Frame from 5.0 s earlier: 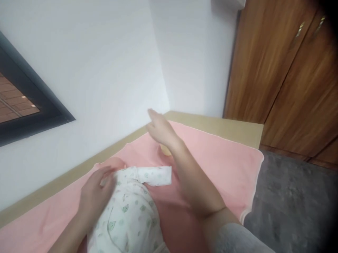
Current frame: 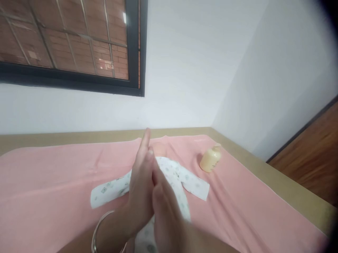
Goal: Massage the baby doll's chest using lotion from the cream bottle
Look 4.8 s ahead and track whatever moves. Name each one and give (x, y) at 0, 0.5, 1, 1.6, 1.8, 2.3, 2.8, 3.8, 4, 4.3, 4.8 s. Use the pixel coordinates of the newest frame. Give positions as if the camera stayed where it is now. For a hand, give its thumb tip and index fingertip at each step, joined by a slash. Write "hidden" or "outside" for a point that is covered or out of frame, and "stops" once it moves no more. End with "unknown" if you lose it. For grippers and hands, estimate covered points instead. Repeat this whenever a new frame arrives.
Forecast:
baby doll in white patterned onesie: (170, 184) (170, 184) (170, 184) (156, 187) stops

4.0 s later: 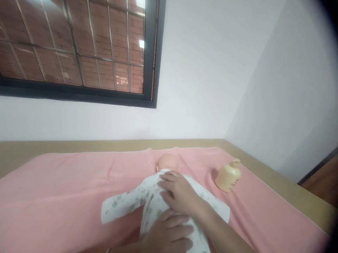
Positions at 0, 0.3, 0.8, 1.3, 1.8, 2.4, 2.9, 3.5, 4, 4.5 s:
baby doll in white patterned onesie: (168, 204) (169, 205) (168, 206) (169, 205) (169, 206) (171, 206) (171, 206) (171, 208) (178, 209) (171, 201)
left hand: (190, 246)/(188, 247) (188, 247)/(187, 246) (190, 251)/(188, 248) (189, 251)/(187, 246) outside/(188, 247) outside/(191, 247) outside/(192, 248) (185, 246)/(194, 244) (172, 219)/(182, 218) (169, 171)/(161, 173)
right hand: (165, 189)/(159, 187) (168, 181)/(163, 176) (165, 190)/(160, 176) (160, 199)/(154, 187) (161, 197)/(154, 188) (164, 190)/(160, 177) (165, 192)/(161, 174) (163, 213)/(154, 194) (168, 191)/(163, 191) (173, 170)/(177, 177)

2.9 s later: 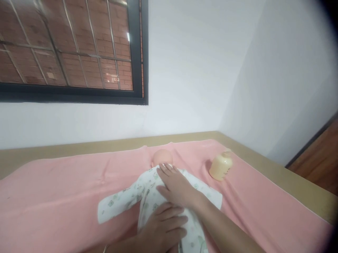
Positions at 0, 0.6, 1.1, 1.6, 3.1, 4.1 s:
left hand: (184, 243)/(186, 238) (178, 237)/(188, 234) (166, 213)/(176, 211) (162, 167)/(156, 170) (161, 169)/(160, 177) (161, 170)/(159, 178)
right hand: (160, 188)/(155, 171) (157, 208)/(148, 191) (162, 187)/(157, 187) (167, 166)/(172, 172) (169, 167)/(172, 173) (168, 169)/(171, 177)

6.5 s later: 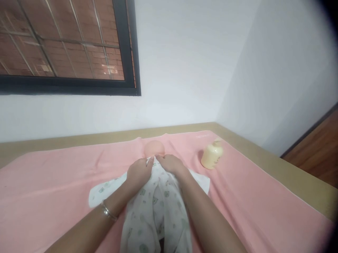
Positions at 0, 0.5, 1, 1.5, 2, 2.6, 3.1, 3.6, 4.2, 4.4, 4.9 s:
baby doll in white patterned onesie: (156, 192) (158, 194) (157, 195) (157, 195) (157, 192) (156, 190) (155, 188) (155, 185) (155, 183) stops

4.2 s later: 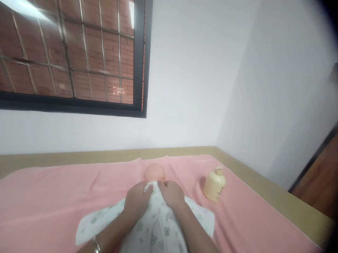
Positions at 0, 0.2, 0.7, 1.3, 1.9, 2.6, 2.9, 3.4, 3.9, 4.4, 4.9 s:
baby doll in white patterned onesie: (155, 216) (155, 215) (154, 213) (155, 212) (155, 211) (156, 218) (155, 220) (155, 223) (155, 223) (155, 225) (156, 228)
right hand: (161, 180)/(163, 192) (161, 180)/(163, 193) (156, 185)/(160, 193) (157, 182)/(162, 193) (161, 186)/(162, 194) (162, 184)/(163, 193) (162, 185)/(162, 192) (161, 184)/(163, 192) stops

